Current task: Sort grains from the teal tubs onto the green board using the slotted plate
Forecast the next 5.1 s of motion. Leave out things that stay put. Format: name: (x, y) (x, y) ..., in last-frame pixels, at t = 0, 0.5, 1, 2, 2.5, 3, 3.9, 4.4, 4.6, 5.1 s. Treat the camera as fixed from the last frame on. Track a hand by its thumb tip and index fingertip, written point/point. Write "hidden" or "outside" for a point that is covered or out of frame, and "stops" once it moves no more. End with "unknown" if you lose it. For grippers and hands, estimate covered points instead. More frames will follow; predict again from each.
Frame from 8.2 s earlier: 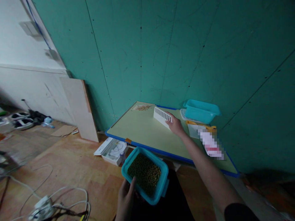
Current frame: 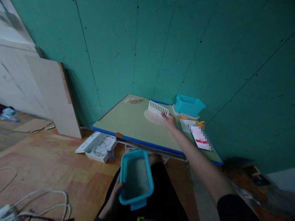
teal plastic tub with grains: hidden (137, 190) (132, 190) (138, 176) (141, 171) (143, 163) (142, 160) stops
white slotted plate: (158, 110) (159, 106) (152, 109) (162, 110) (160, 105) (153, 108) (186, 131) (168, 121) (160, 119) (148, 116)
right hand: (162, 113)/(162, 116) (161, 107)/(162, 109) (156, 110)/(157, 112) (166, 111)/(165, 113) (163, 109)/(162, 111) (157, 111)/(157, 111) (192, 136)/(192, 136) (171, 126)/(172, 126) (164, 123)/(164, 124) (153, 120)/(153, 121)

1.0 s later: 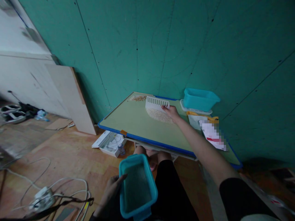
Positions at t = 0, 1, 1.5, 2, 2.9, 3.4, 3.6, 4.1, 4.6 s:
teal plastic tub with grains: (137, 186) (142, 173) (145, 169) (147, 161) (145, 158) stops
white slotted plate: (157, 105) (168, 105) (165, 101) (158, 104) (195, 128) (173, 118) (165, 115) (152, 113) (181, 123)
left hand: (129, 172)/(125, 183) (133, 175)/(126, 188) (135, 169)/(129, 186) (138, 163)/(138, 177) (141, 158)/(143, 172) (138, 157)/(140, 169) (136, 155)/(139, 168) stops
right hand: (161, 106)/(162, 108) (172, 107)/(172, 109) (169, 105)/(168, 106) (162, 107)/(163, 107) (201, 133)/(202, 133) (177, 123)/(178, 123) (170, 120)/(170, 120) (157, 117)/(158, 117) (185, 128)/(186, 125)

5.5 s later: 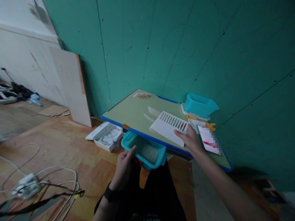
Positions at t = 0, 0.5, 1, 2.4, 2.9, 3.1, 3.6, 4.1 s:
teal plastic tub with grains: (144, 150) (144, 150) (144, 150) (133, 147) stops
white slotted plate: (169, 128) (167, 127) (174, 123) (163, 117) (155, 115) (153, 114) (153, 113) (147, 118)
left hand: (137, 147)/(138, 159) (137, 146)/(138, 159) (137, 147)/(137, 159) (126, 146)/(129, 158) stops
right hand: (174, 130)/(179, 125) (174, 130)/(178, 123) (178, 125)/(183, 121) (168, 120)/(172, 116) (159, 118)/(164, 114) (157, 116)/(163, 112) (156, 116)/(162, 112) (152, 121)/(157, 116)

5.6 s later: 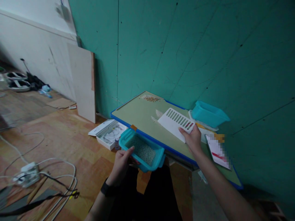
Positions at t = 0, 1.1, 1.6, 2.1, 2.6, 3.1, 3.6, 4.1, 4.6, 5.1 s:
white slotted plate: (176, 123) (156, 125) (156, 127) (170, 115) (169, 113) (163, 117) (180, 129) (163, 127) (164, 126) (172, 123)
right hand: (179, 127)/(185, 125) (161, 128)/(166, 123) (162, 130)/(166, 123) (173, 118)/(178, 116) (172, 116)/(177, 113) (168, 120)/(172, 116) (185, 131)/(188, 127) (169, 130)/(173, 125) (171, 128)/(174, 123) (175, 125)/(180, 122)

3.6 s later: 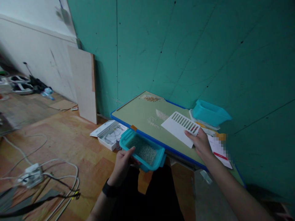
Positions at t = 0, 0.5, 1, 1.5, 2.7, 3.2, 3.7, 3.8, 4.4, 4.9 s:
teal plastic tub with grains: (142, 150) (142, 150) (141, 150) (139, 149) (138, 150) (137, 149) (136, 148) (136, 148) (136, 149) (140, 150)
white slotted plate: (180, 128) (164, 127) (164, 126) (172, 123) (161, 120) (163, 113) (151, 119) (148, 123) (165, 115) (208, 137)
left hand: (135, 147)/(136, 160) (135, 146)/(136, 159) (132, 146)/(134, 160) (132, 145)/(134, 160) (129, 146)/(131, 161) (128, 146)/(130, 160) (128, 145)/(130, 159) (128, 145)/(130, 159) (128, 146)/(130, 160) (132, 146)/(133, 160)
right hand: (185, 131)/(189, 127) (169, 130)/(173, 125) (171, 128)/(175, 123) (176, 125)/(181, 122) (165, 124)/(170, 119) (166, 115)/(172, 113) (155, 122)/(160, 118) (153, 125)/(158, 120) (169, 119)/(174, 115) (212, 143)/(218, 144)

